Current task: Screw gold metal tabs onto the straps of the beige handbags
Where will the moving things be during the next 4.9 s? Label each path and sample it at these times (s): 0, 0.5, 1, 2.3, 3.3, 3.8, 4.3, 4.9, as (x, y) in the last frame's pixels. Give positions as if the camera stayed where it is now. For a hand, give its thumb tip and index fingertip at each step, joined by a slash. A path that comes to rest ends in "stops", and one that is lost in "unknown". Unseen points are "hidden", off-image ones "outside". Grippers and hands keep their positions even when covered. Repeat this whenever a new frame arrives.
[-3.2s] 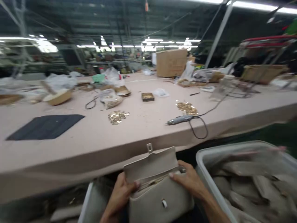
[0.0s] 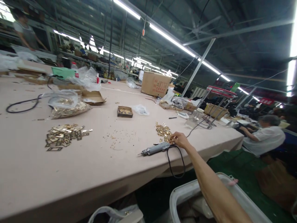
gold metal tab: (171, 140) (171, 134) (145, 162) outside hidden hidden (106, 217) (108, 219)
right hand: (174, 140)/(171, 138) (171, 136)/(171, 134) (147, 163)/(147, 156) outside unknown

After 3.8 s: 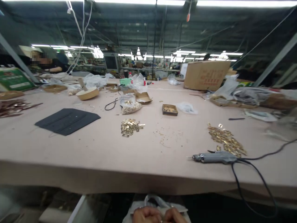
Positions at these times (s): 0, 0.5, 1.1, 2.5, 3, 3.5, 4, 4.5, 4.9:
beige handbag: hidden (148, 222) outside outside outside outside outside outside outside
gold metal tab: hidden (162, 205) (162, 207) hidden (160, 214) (159, 212) (160, 211) stops

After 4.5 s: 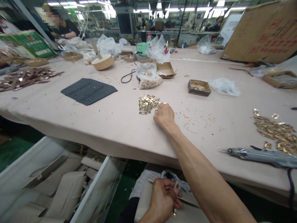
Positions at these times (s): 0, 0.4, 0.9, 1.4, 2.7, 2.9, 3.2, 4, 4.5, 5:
beige handbag: (171, 206) (170, 208) (171, 210) (170, 209) (173, 221) (173, 222) outside stops
gold slotted backing plate: hidden (155, 111) (153, 113) (178, 176) (178, 187) (179, 187) (180, 187) (180, 186) (179, 187) (179, 189)
left hand: (183, 186)/(178, 188) (184, 186)/(178, 189) (183, 188)/(179, 191) (178, 191)/(178, 193) (183, 191)/(185, 196) (184, 192)/(185, 196) (185, 192)/(185, 196) (187, 190)/(187, 193) (186, 193)/(186, 190) (185, 195)/(187, 197)
right hand: (159, 113)/(160, 110) (157, 113)/(156, 114) (154, 116)/(153, 116) (184, 174)/(183, 168) (180, 185)/(179, 181) (181, 185)/(180, 180) (184, 186)/(182, 180) (183, 184)/(180, 181) (182, 184)/(178, 184) (181, 186)/(178, 185)

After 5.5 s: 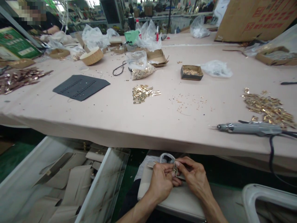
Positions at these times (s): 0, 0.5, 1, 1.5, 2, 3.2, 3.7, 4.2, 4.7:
beige handbag: (171, 193) (172, 194) (174, 195) (174, 192) (176, 192) (173, 193) (173, 195) (171, 196) (175, 198)
gold metal tab: (175, 168) (175, 170) (177, 169) (179, 166) (182, 166) (180, 166) (181, 169) (175, 169) (177, 173)
gold slotted backing plate: (175, 167) (175, 169) (177, 169) (179, 166) (182, 166) (180, 166) (181, 169) (175, 169) (177, 173)
left hand: (177, 174)/(182, 172) (178, 174)/(183, 169) (183, 171)/(185, 173) (180, 169)/(186, 168) (181, 170)/(190, 172) (181, 166)/(186, 172) (184, 171)/(188, 180) (177, 172)/(181, 179) (182, 176)/(181, 185)
right hand: (176, 163)/(175, 163) (178, 165)/(174, 165) (178, 167)/(174, 164) (181, 163)/(178, 161) (185, 166)/(181, 166) (183, 164)/(181, 164) (183, 167)/(180, 164) (177, 167)/(174, 169) (180, 176)/(177, 176)

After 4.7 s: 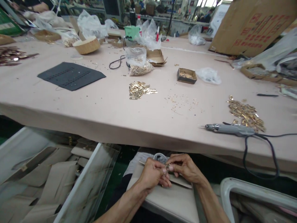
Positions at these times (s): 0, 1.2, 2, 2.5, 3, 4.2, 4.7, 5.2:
beige handbag: (163, 190) (165, 177) (159, 178) (160, 174) (159, 171) (158, 173) (158, 173) (161, 184)
gold metal tab: (167, 167) (167, 161) (165, 161) (166, 160) (165, 159) stops
gold slotted backing plate: (167, 167) (167, 160) (165, 160) (166, 160) (165, 158) stops
grey corded electric screwdriver: (230, 129) (230, 127) (245, 131) (217, 112) (207, 109) hidden (208, 111) (226, 120)
left hand: (172, 170)/(170, 178) (170, 162)/(168, 171) (168, 162)/(167, 170) (168, 161)/(166, 170) (168, 159)/(166, 167) stops
right hand: (170, 169)/(167, 170) (228, 121)/(240, 126) (237, 126)/(240, 122) (217, 102)/(219, 105) (206, 100)/(210, 103) unknown

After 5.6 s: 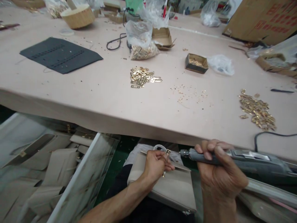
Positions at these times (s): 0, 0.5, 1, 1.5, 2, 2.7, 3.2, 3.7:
beige handbag: (162, 181) (163, 184) (164, 182) (162, 179) (164, 189) (164, 186) (164, 187) (160, 165)
gold metal tab: (168, 153) (168, 155) (167, 157) (167, 158) (168, 160) (169, 159) (169, 159) (167, 152)
gold slotted backing plate: (168, 152) (168, 154) (167, 156) (167, 158) (168, 159) (169, 158) (169, 158) (167, 152)
grey corded electric screwdriver: (232, 159) (215, 156) (198, 152) (201, 150) (206, 154) (204, 150) (226, 162) (275, 114)
left hand: (171, 153)/(171, 160) (172, 153)/(171, 161) (170, 159)/(170, 166) (173, 159)/(171, 166) (173, 161)/(171, 167) (173, 160)/(172, 167) (173, 159)/(172, 164) (169, 160)/(171, 154)
right hand: (217, 151)/(222, 151) (194, 149)/(198, 149) (173, 151)/(176, 154) (181, 147)/(183, 152) (183, 148)/(187, 151) (183, 138)/(188, 147) (193, 152)/(197, 155) (284, 100)/(281, 107)

